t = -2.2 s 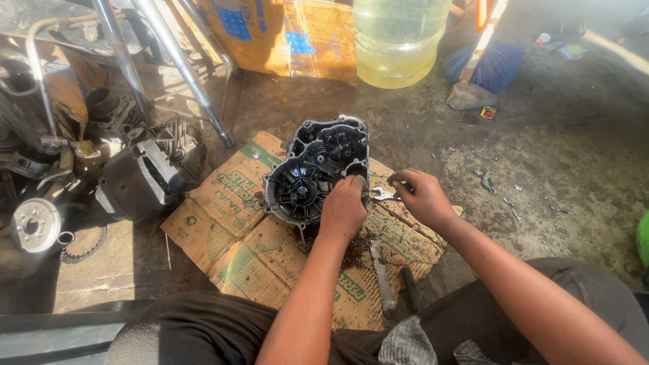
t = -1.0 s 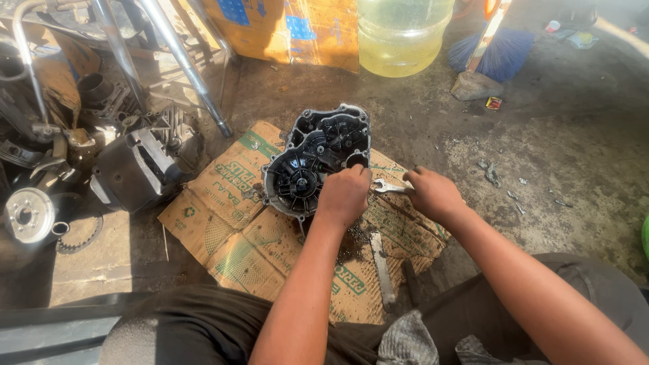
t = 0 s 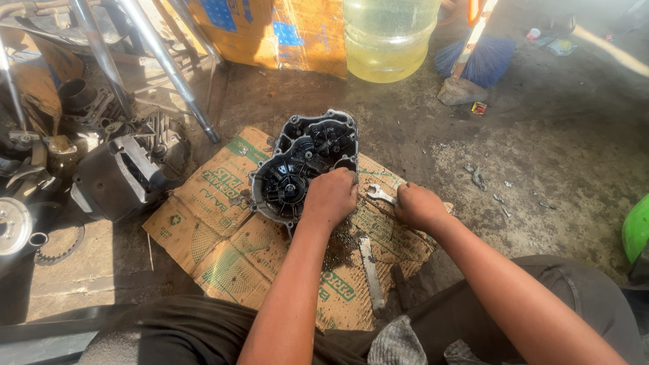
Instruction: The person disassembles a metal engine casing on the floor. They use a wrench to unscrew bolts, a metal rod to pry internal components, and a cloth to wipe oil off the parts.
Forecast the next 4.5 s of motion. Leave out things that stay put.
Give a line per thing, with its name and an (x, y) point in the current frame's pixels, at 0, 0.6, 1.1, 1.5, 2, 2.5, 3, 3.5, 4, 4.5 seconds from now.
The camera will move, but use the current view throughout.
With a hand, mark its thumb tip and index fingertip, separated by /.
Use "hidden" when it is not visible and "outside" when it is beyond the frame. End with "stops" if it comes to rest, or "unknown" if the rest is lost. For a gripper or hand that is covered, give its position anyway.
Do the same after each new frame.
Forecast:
silver open-end wrench: (400, 203) (399, 201) (398, 203) (402, 197) (398, 170) (388, 163) (399, 183) (411, 165) (391, 172) (379, 174)
left hand: (354, 186)/(350, 186) (353, 184)/(353, 184) (355, 190)/(354, 182) (356, 188)/(355, 185) (341, 174)/(340, 166) (338, 171)/(337, 161) (343, 174)/(345, 164) (338, 171)/(335, 167) (341, 171)/(335, 167) (342, 175)/(340, 168)
right hand: (399, 205)/(405, 200) (400, 203)/(405, 199) (398, 205)/(404, 199) (396, 203)/(406, 203) (389, 174)/(398, 171) (384, 173)/(385, 177) (400, 170)/(403, 181) (408, 162)/(410, 175) (389, 173)/(395, 176) (377, 180)/(387, 180)

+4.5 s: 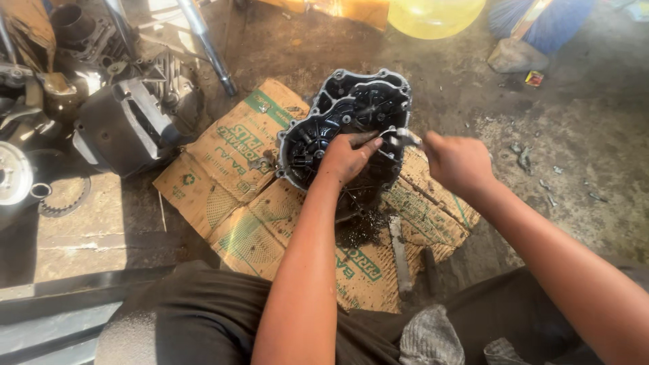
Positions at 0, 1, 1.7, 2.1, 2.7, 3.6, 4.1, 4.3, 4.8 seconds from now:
silver open-end wrench: (420, 143) (406, 169) (453, 171) stops
flat gray metal bar: (401, 253) (401, 253) (404, 249) (415, 240) (436, 180) (452, 179) (454, 176) (450, 175) (436, 181)
left hand: (381, 141)/(376, 133) (380, 138)/(375, 132) (382, 135)/(372, 130) (381, 135)/(370, 129) (386, 125)/(366, 115) (446, 206)/(438, 213) (441, 205)/(436, 217) (439, 204)/(435, 217) (430, 202)/(431, 216)
right hand: (420, 150)/(432, 151) (421, 166)/(418, 167) (401, 259)/(419, 250) (414, 241)/(432, 235) (432, 171)/(433, 172) (461, 155)/(457, 154) (460, 163)/(454, 151) (459, 160)/(453, 149) (486, 152)/(488, 132)

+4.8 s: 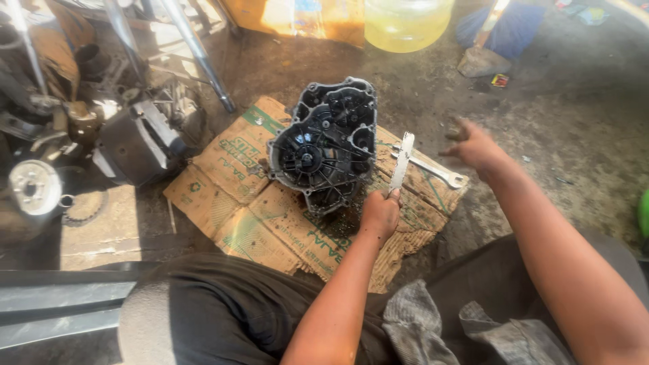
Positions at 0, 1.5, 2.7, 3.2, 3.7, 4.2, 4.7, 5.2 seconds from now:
flat gray metal bar: (401, 168) (401, 163) (420, 162) (385, 139) (375, 105) (382, 136) (374, 139) (372, 142)
left hand: (399, 189)/(402, 202) (396, 188)/(397, 197) (414, 187)/(420, 201) (306, 103)/(294, 111) (320, 76)/(292, 111) (323, 71)/(296, 101) stops
right hand: (442, 140)/(445, 124) (411, 148)/(405, 150) (437, 125)/(421, 136) (387, 136)/(396, 135) (376, 120)/(391, 119) (382, 139)/(392, 141) (374, 136)/(381, 133) (369, 149)/(381, 154)

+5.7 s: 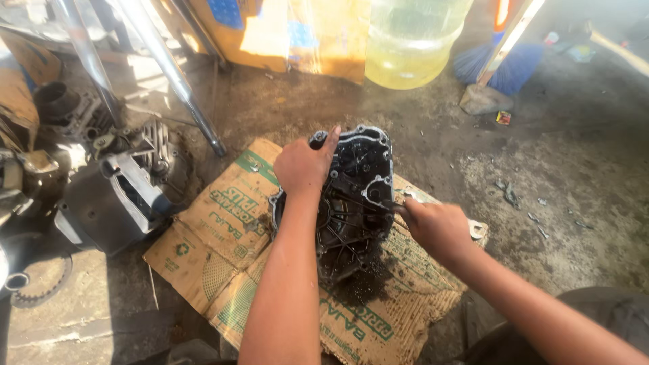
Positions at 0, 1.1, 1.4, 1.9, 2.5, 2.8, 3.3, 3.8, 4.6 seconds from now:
flat gray metal bar: (404, 210) (411, 127) (413, 129) (407, 134) (411, 141) (413, 185) (424, 122) (423, 105) (410, 155)
left hand: (340, 127)/(308, 156) (334, 134)/(311, 159) (332, 131)/(314, 152) (327, 132)/(315, 148) (324, 132)/(315, 153) (326, 136)/(312, 157) stops
right hand: (393, 198)/(409, 202) (402, 132)/(421, 136) (397, 129)/(420, 137) (395, 142)/(417, 145) (395, 145)/(412, 153) (407, 188)/(419, 196) (417, 118)/(419, 128) (407, 111)/(420, 120) (416, 147)/(420, 147)

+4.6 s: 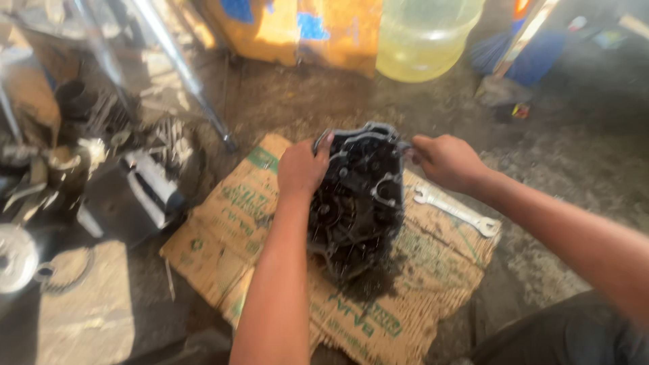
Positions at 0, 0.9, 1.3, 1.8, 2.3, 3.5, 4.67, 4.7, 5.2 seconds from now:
flat gray metal bar: (416, 150) (420, 171) (454, 152) (425, 147) (416, 160) (422, 115) (414, 177) (413, 182) (433, 212)
right hand: (422, 142)/(425, 142) (405, 154)/(409, 161) (446, 132)/(445, 136) (420, 146)/(423, 151) (403, 151)/(420, 164) (408, 137)/(421, 146) (421, 172)/(417, 173) (423, 180)/(415, 179) (433, 219)/(438, 219)

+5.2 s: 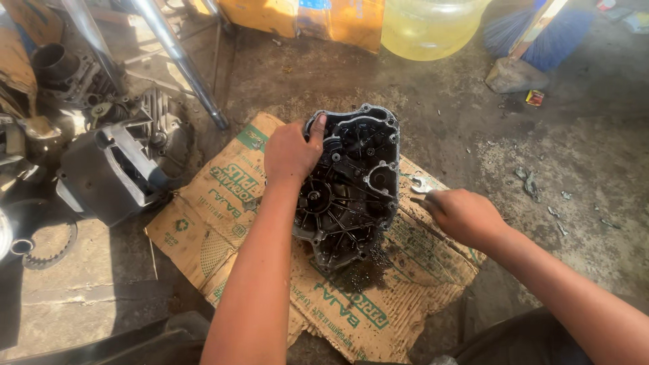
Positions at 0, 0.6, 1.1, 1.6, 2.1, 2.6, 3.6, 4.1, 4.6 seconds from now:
flat gray metal bar: (429, 204) (490, 146) (422, 202) (402, 222) (387, 215) (391, 209) (472, 174) (434, 216) (434, 188)
right hand: (428, 211)/(434, 212) (439, 197)/(441, 199) (408, 200)/(417, 204) (401, 221)/(403, 223) (388, 219)/(393, 225) (396, 227)/(400, 228) (441, 185)/(436, 199) (430, 213)/(438, 213) (414, 204)/(416, 214)

